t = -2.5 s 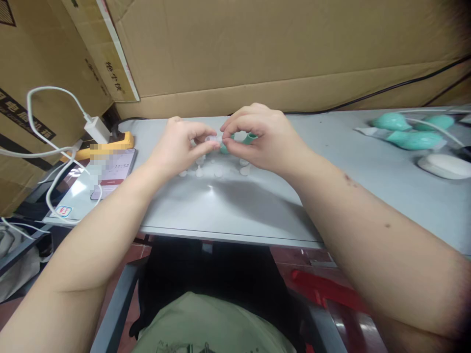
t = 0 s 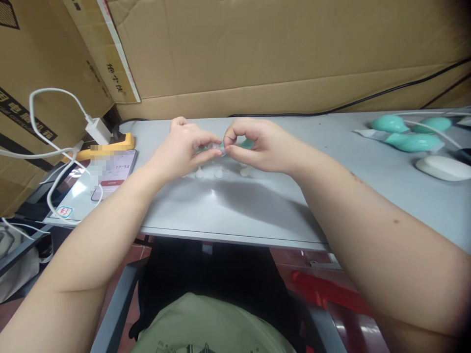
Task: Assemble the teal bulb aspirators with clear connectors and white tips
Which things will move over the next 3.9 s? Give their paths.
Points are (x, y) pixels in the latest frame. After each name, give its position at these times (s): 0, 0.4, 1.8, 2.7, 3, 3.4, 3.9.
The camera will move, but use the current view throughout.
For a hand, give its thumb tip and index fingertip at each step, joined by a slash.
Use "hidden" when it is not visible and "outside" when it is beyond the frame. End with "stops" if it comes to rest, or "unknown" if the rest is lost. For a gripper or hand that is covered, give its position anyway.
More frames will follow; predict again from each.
clear plastic connector: (221, 147) (220, 149) hidden hidden (227, 155) stops
clear plastic connector: hidden hidden (244, 158) (240, 139) (226, 129) (223, 134) (222, 137)
left hand: (218, 151)/(219, 149) (218, 151)/(218, 149) (221, 158)/(218, 158) (231, 149)/(235, 132) (229, 136)/(228, 128) (227, 140)/(225, 135) (228, 143)/(222, 142)
right hand: (227, 150)/(228, 151) (225, 149)/(228, 152) (241, 149)/(242, 156) (245, 145)/(248, 140) (225, 139)/(233, 127) (229, 136)/(231, 138) (224, 141)/(234, 145)

